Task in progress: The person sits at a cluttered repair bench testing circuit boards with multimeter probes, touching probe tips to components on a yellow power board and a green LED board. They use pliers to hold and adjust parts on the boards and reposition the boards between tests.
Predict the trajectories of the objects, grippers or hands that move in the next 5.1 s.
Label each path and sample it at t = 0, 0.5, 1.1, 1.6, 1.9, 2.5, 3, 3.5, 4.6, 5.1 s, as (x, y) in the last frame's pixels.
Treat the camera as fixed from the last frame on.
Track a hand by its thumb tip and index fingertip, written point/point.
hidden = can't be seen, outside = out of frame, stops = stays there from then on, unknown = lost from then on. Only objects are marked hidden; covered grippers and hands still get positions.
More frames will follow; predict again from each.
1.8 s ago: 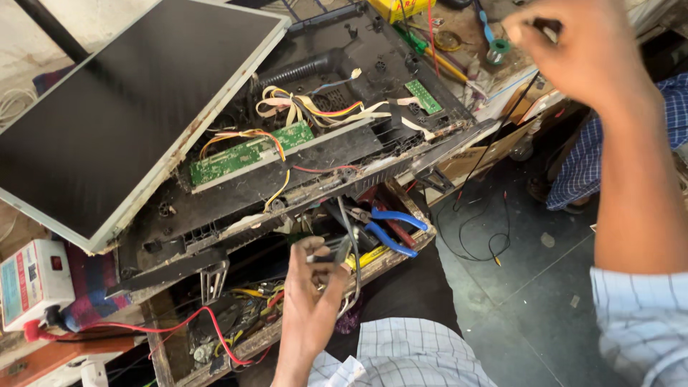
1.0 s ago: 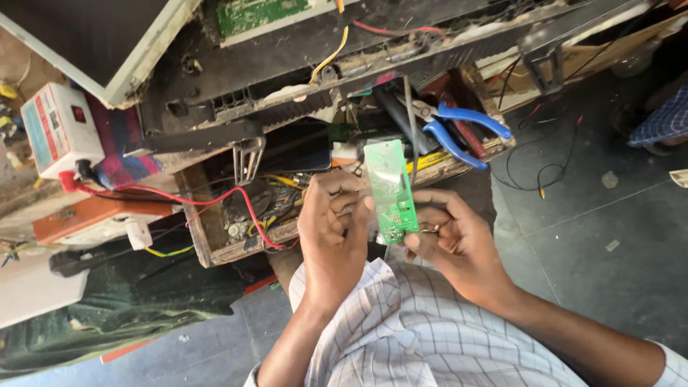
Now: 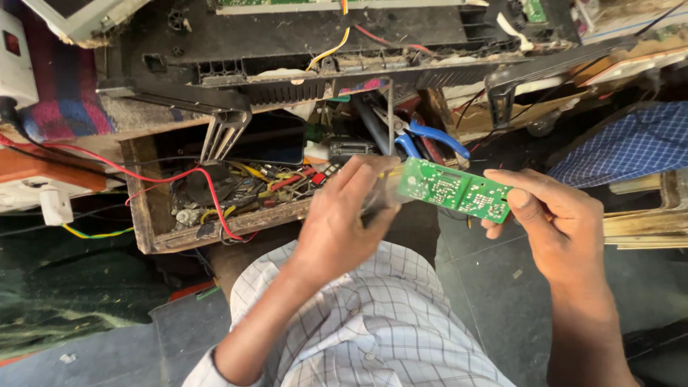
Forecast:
green and yellow power circuit board: (456, 191) (470, 169) (464, 167) (461, 163) (457, 163) (457, 163) (456, 165) stops
clear plastic insulating sheet: (384, 188) (389, 166) (389, 160) (386, 156) (384, 156) stops
left hand: (397, 210)/(394, 160) (380, 185)/(405, 138) (375, 179)/(387, 138) (369, 173)/(381, 136) stops
right hand: (507, 194)/(490, 172) (521, 167)/(508, 151) (518, 165)/(503, 148) (512, 161)/(499, 142) (510, 162)/(495, 143) (507, 162)/(494, 143) (508, 162)/(494, 144) (506, 161)/(493, 142) (512, 156)/(499, 144) (505, 162)/(496, 146)

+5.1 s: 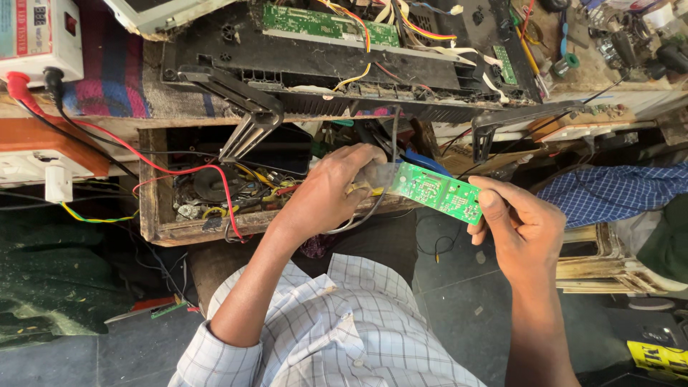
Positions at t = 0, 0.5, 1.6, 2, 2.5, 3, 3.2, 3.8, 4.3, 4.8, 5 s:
green and yellow power circuit board: (439, 193) (438, 193) (439, 197) (427, 208) (426, 205) (420, 202) (415, 204) (407, 200) (394, 216) (415, 192) (422, 189)
clear plastic insulating sheet: (377, 177) (378, 177) (380, 184) (374, 190) (373, 187) (364, 184) (361, 187) (355, 186) (345, 202) (352, 194) (355, 191)
left hand: (366, 192)/(379, 160) (366, 192)/(379, 161) (354, 190)/(387, 164) (367, 192)/(389, 178) (360, 189)/(386, 174) (342, 191)/(366, 165) (341, 191)/(366, 168) (333, 200)/(367, 161) (343, 223)/(355, 183) (379, 207)/(390, 179) (384, 204)/(393, 179)
right hand: (483, 192)/(475, 179) (484, 192)/(475, 180) (482, 186)/(470, 180) (468, 192)/(456, 187) (467, 192)/(456, 186) (462, 197)/(450, 190) (458, 200)/(445, 194) (447, 194)/(435, 188) (436, 207)/(424, 202) (448, 183)/(439, 176) (454, 183)/(447, 175)

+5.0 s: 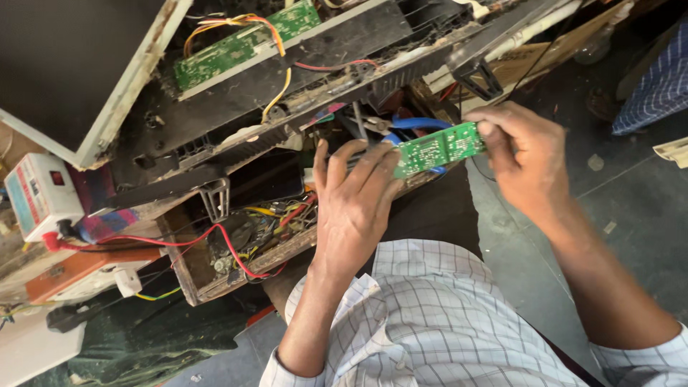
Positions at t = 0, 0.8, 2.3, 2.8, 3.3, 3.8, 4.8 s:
green and yellow power circuit board: (436, 149) (430, 147) (427, 159) (424, 160) (401, 167) (406, 158) (417, 147)
clear plastic insulating sheet: (354, 187) (364, 167) (333, 178) (340, 174) (317, 182) (336, 150) (351, 153)
left hand: (396, 185)/(394, 155) (393, 182)/(387, 155) (401, 200)/(405, 191) (383, 199)/(389, 193) (364, 209)/(367, 205) (334, 213)/(333, 206) (417, 246)/(425, 233)
right hand: (479, 123)/(467, 116) (474, 133)/(468, 109) (479, 149)/(477, 134) (464, 157)/(466, 134) (442, 161)/(439, 138) (443, 156)/(440, 131) (522, 141)/(516, 134)

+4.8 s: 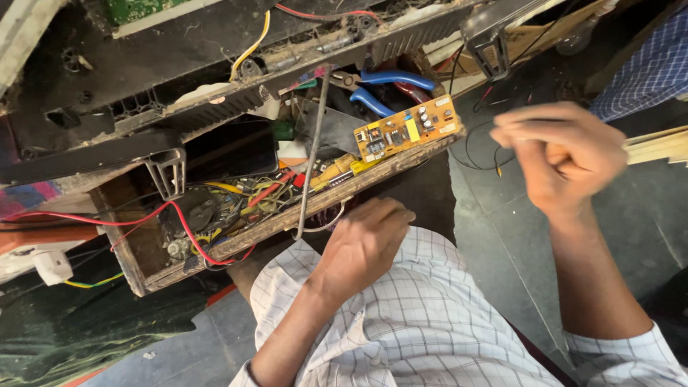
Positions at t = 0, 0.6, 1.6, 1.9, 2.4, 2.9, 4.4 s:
clear plastic insulating sheet: (333, 129) (333, 129) (333, 129) (333, 129) (333, 129) (333, 129) (337, 112)
red multimeter probe: hidden hidden (429, 215) (436, 234) (433, 242) (565, 170) (455, 129)
black multimeter probe: hidden hidden hidden hidden (378, 206) (389, 250) (359, 209)
left hand: (396, 232)/(406, 219) (385, 223)/(378, 187) (400, 212)/(393, 180) (398, 214)/(393, 186) (391, 204)/(384, 198) (406, 250)/(411, 228) (373, 179)/(358, 157)
right hand: (516, 129)/(512, 121) (417, 97)/(434, 61) (550, 156)/(532, 179) (443, 200)/(444, 181) (436, 257)/(429, 237) (554, 172)/(553, 159) (418, 145)/(431, 121)

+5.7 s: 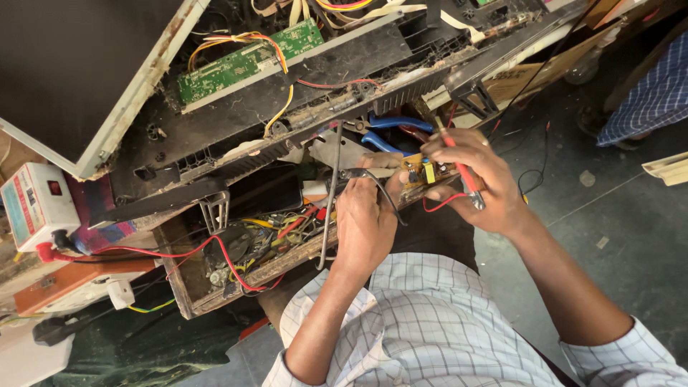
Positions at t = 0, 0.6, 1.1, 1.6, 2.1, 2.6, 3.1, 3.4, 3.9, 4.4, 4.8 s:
red multimeter probe: (462, 170) (469, 212) (467, 209) (466, 208) (463, 209) (463, 206) (470, 210) (468, 209) (466, 208) (462, 207) (459, 204)
left hand: (397, 179)/(389, 175) (395, 179)/(386, 182) (399, 176)/(385, 182) (394, 179)/(381, 190) (387, 180)/(375, 194) (387, 179)/(376, 191) (400, 177)/(384, 188) (398, 177)/(380, 187) (398, 177)/(384, 188) (393, 179)/(378, 190) (394, 176)/(377, 186)
right hand: (427, 197)/(436, 158) (433, 199)/(435, 183) (427, 193)/(430, 183) (427, 191)/(430, 180) (426, 190)/(427, 181) (427, 188)/(427, 180) (430, 193)/(431, 186) (428, 193)/(429, 184) (427, 192)/(429, 183) stops

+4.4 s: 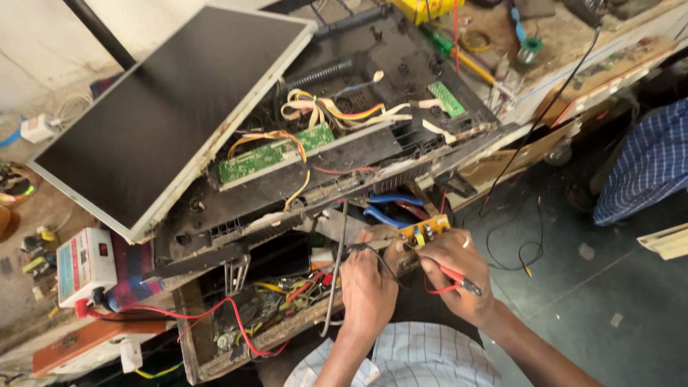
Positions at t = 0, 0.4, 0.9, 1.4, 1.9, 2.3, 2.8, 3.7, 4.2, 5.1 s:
black multimeter probe: (371, 245) (371, 243) (372, 246) (363, 247) (369, 252) (372, 250) (370, 244) (371, 246) (373, 254) (385, 284)
left hand: (394, 250)/(380, 260) (394, 248)/(379, 256) (389, 256)/(380, 262) (391, 249)/(379, 256) (390, 251)/(385, 247) (390, 253)/(386, 245) (381, 259)/(368, 240) (384, 257)/(385, 246) (393, 251)/(389, 240) (401, 260)/(387, 257)

